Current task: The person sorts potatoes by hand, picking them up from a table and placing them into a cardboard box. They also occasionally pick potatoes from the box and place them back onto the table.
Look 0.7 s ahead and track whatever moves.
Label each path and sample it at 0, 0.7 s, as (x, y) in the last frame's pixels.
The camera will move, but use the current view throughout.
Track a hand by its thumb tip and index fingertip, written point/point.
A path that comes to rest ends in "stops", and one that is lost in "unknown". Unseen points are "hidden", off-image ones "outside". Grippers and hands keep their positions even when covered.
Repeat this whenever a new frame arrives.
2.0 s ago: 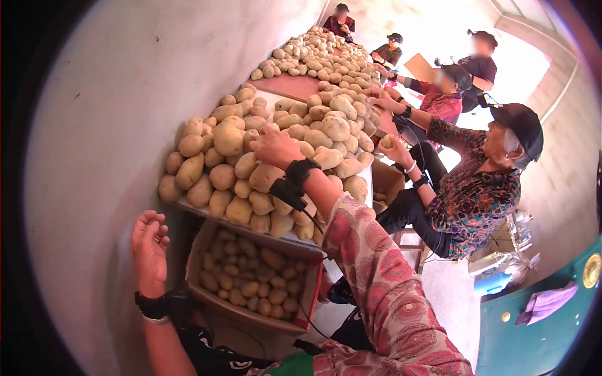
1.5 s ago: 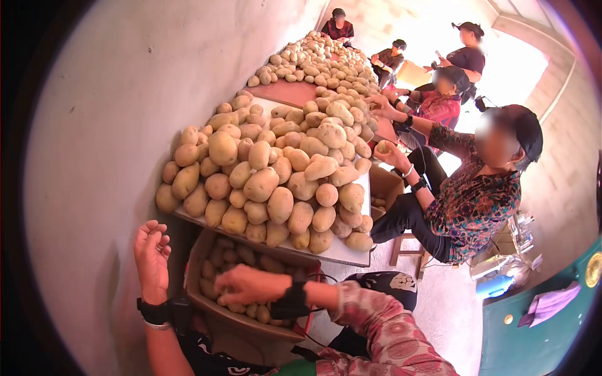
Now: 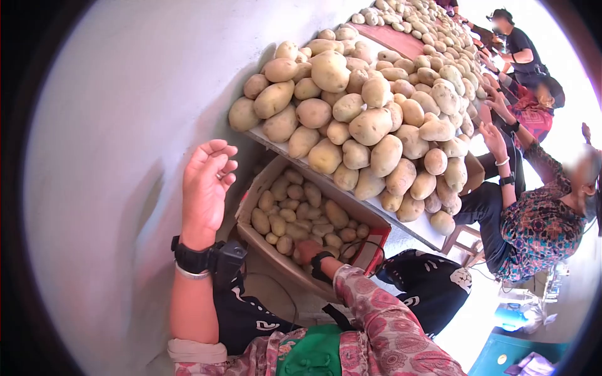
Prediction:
left hand: (221, 156)/(221, 144) (238, 141)/(238, 131)
right hand: (298, 260)/(300, 249) (481, 236)/(437, 221)

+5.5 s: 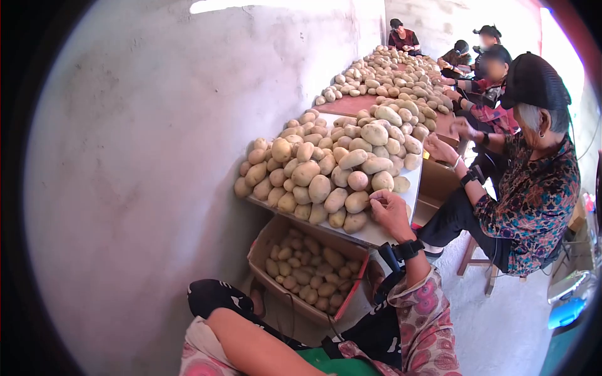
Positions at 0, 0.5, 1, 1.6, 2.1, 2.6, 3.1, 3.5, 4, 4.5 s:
pale oblong potato: (353, 159) (353, 159) (353, 159) (353, 161) (348, 162) (350, 178) (312, 229) hidden hidden hidden

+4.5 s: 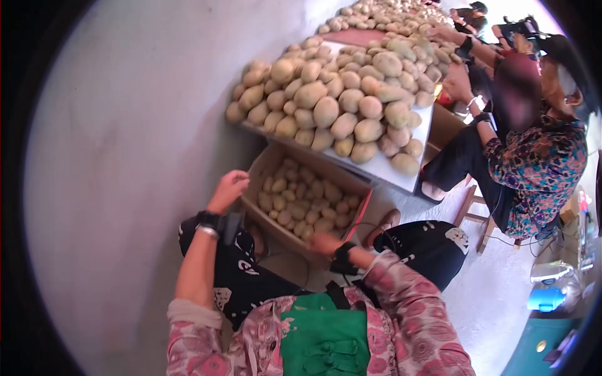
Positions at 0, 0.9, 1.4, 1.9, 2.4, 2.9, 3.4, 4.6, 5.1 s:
left hand: (247, 184)/(247, 181) (275, 227)/(274, 225) (282, 218)/(282, 211) (207, 143)/(208, 138) (234, 126)/(235, 122) (236, 109)/(228, 103) (196, 133)/(194, 130) (205, 212)/(207, 197) (228, 208)/(227, 201)
right hand: (308, 250)/(312, 248) (328, 255)/(327, 253) (329, 259)/(329, 257) (315, 297)/(317, 296) (331, 320)/(329, 321) (307, 296)/(305, 296) (307, 232)/(303, 226) (440, 166)/(435, 165) (401, 122)/(412, 102)

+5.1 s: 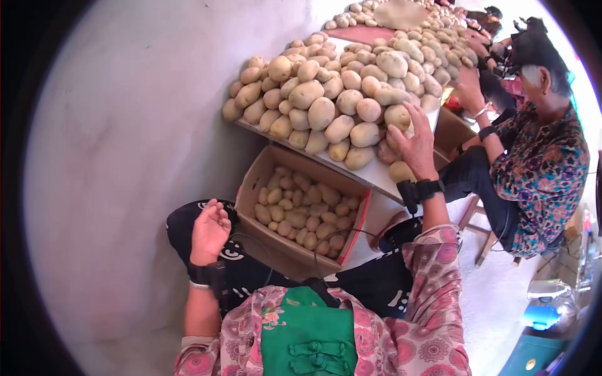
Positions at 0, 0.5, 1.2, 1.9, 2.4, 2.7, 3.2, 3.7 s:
greenish-tan oval potato: (397, 117) (395, 118) (394, 117) (396, 117) (407, 119) (408, 120) (410, 122) (412, 125)
left hand: (214, 206)/(214, 200) (250, 197)/(251, 190) (246, 199)/(247, 193) (239, 197)/(241, 191) (181, 179)/(181, 175) (176, 180)/(176, 177) (161, 190)/(158, 194) (141, 173)/(140, 186)
right hand: (396, 124)/(409, 103) (388, 126)/(395, 105) (387, 124)/(396, 105) (383, 118)/(398, 104) (395, 119)/(407, 109) (391, 116)/(402, 109) (392, 114)/(404, 108) (395, 117)/(409, 101)

